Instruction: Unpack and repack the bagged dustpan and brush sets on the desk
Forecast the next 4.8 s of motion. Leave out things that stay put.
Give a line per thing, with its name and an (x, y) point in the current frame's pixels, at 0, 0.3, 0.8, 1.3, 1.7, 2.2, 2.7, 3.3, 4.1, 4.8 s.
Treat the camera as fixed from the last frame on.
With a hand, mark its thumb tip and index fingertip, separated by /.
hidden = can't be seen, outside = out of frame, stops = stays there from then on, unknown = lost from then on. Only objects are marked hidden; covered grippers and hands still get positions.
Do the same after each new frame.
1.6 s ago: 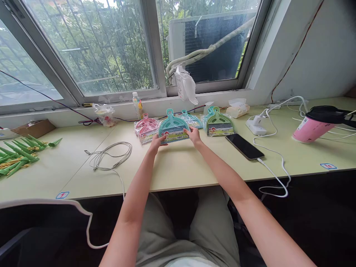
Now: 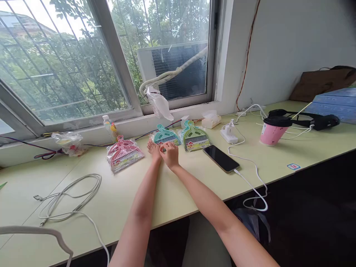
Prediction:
pink dustpan: (124, 153) (124, 153) (126, 154) (134, 149) (147, 150) (147, 149) (148, 148) (148, 149) (146, 158) (150, 154)
pink hand brush: (125, 154) (125, 154) (127, 156) (134, 150) (147, 151) (147, 150) (149, 149) (149, 150) (147, 159) (150, 154)
printed label card: (127, 162) (127, 162) (131, 162) (137, 156) (149, 160) (149, 158) (152, 156) (152, 158) (153, 163) (156, 159)
clear plastic bag: (125, 156) (125, 156) (126, 156) (134, 151) (146, 153) (146, 152) (148, 151) (147, 152) (136, 159) (84, 167)
left hand: (160, 144)/(152, 138) (145, 145)/(137, 140) (120, 166)/(114, 166) (127, 161)/(123, 156) (141, 163)/(138, 155) (139, 162)/(136, 155) (139, 160)/(138, 155) (139, 161)/(138, 154) (120, 153)/(120, 152) (88, 165)/(90, 162)
right hand: (162, 150)/(160, 150) (162, 151)/(161, 152) (155, 162)/(155, 163) (155, 161)/(155, 164) (151, 159)/(151, 161) (155, 155)/(159, 156) (159, 147)/(162, 149) (153, 152)/(159, 148) (149, 159)/(155, 151) (155, 153)/(160, 148)

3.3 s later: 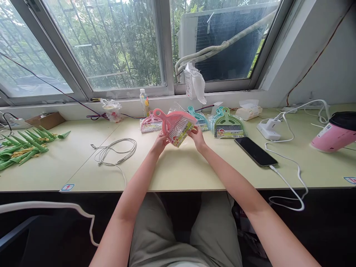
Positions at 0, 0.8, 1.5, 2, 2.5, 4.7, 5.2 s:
pink dustpan: (177, 125) (175, 134) (179, 131) (176, 127) (161, 133) hidden hidden
pink hand brush: (178, 127) (175, 135) (180, 131) (177, 128) (162, 132) hidden hidden
printed label card: (182, 133) (183, 138) (187, 135) (185, 133) (199, 171) stops
clear plastic bag: (178, 128) (166, 132) (122, 129) (126, 144) stops
left hand: (171, 134)/(169, 128) (154, 123)/(153, 123) (128, 129)/(129, 126) (157, 121)/(156, 120) (153, 127)/(155, 124) unknown
right hand: (184, 129)/(189, 127) (180, 134)/(185, 128) (186, 130)/(190, 127) (184, 128)/(189, 125) (199, 147)/(198, 133) (274, 152)/(260, 151) (277, 152)/(261, 151)

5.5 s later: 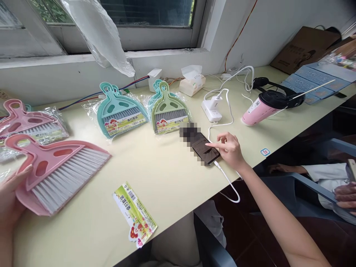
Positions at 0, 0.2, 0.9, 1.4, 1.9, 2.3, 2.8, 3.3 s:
pink dustpan: hidden (60, 169) (68, 169) (35, 189) (32, 170) (82, 184) (90, 183) (96, 184)
pink hand brush: hidden (62, 167) (68, 168) (37, 176) (33, 173) (152, 163) (150, 159) (82, 189)
right hand: (220, 143)/(205, 145) (220, 143)/(205, 145) (103, 163)/(99, 155) (26, 169)/(40, 160) (2, 185)/(45, 168) (142, 160)/(146, 156) (136, 154)/(138, 146) (64, 183)/(59, 174)

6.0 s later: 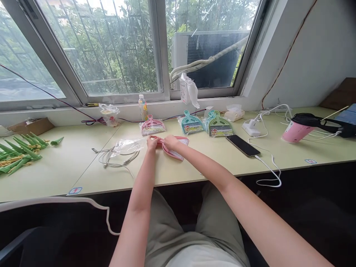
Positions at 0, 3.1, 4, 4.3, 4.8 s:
pink dustpan: (176, 148) (169, 136) (167, 134) (166, 130) (170, 132)
pink hand brush: (174, 149) (170, 136) (168, 134) (167, 130) (171, 132)
printed label card: (204, 165) (204, 165) (203, 165) (185, 152) (177, 138)
left hand: (162, 139)/(156, 137) (168, 139)/(167, 132) (166, 137)/(165, 131) (167, 137)/(163, 128) (173, 140)/(170, 129)

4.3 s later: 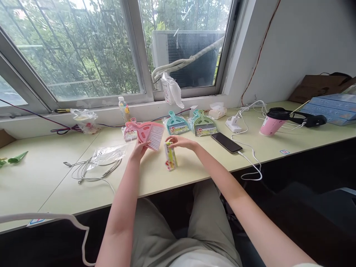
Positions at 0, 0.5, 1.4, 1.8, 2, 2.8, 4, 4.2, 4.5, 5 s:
pink dustpan: (149, 134) (154, 136) (152, 135) (154, 134) (154, 134) (155, 134) (158, 134) (160, 133) (158, 136) (158, 136)
pink hand brush: (150, 134) (155, 136) (153, 134) (154, 134) (155, 133) (156, 133) (158, 134) (160, 133) (159, 136) (159, 136)
printed label card: (170, 156) (162, 141) (160, 139) (161, 137) (160, 137) (162, 138) (164, 135) stops
clear plastic bag: (107, 155) (107, 155) (107, 155) (107, 155) (107, 155) (107, 155) (107, 155) (107, 155) (110, 152) (130, 139)
left hand: (151, 142)/(147, 132) (158, 145)/(154, 133) (157, 142)/(151, 133) (158, 141)/(151, 131) (158, 141)/(151, 132) (158, 142)/(153, 133) (149, 134)/(147, 133) (133, 138)/(128, 136) (131, 145)/(133, 143) (138, 139)/(138, 139)
right hand: (168, 149)/(167, 143) (163, 137)/(166, 133) (159, 137)/(162, 136) (162, 137)/(162, 136) (162, 138)/(162, 136) (162, 138)/(163, 137) (163, 138)/(165, 136) (166, 139)/(167, 135) stops

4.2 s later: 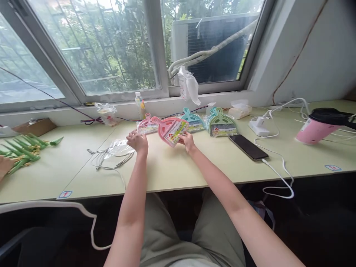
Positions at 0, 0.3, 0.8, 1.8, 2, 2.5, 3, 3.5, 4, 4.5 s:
pink dustpan: (171, 130) (170, 132) (170, 132) (169, 137) (168, 138) (172, 133) (166, 132) (168, 129) (165, 130) (171, 126)
pink hand brush: (172, 130) (170, 132) (170, 132) (169, 137) (169, 137) (172, 133) (167, 132) (169, 129) (165, 130) (171, 127)
clear plastic bag: (118, 148) (124, 144) (142, 133) (142, 135) (142, 135) (148, 125) (154, 122) (156, 115) (163, 120) (171, 124)
left hand: (145, 132)/(141, 130) (142, 139)/(145, 137) (150, 134)/(149, 133) unknown

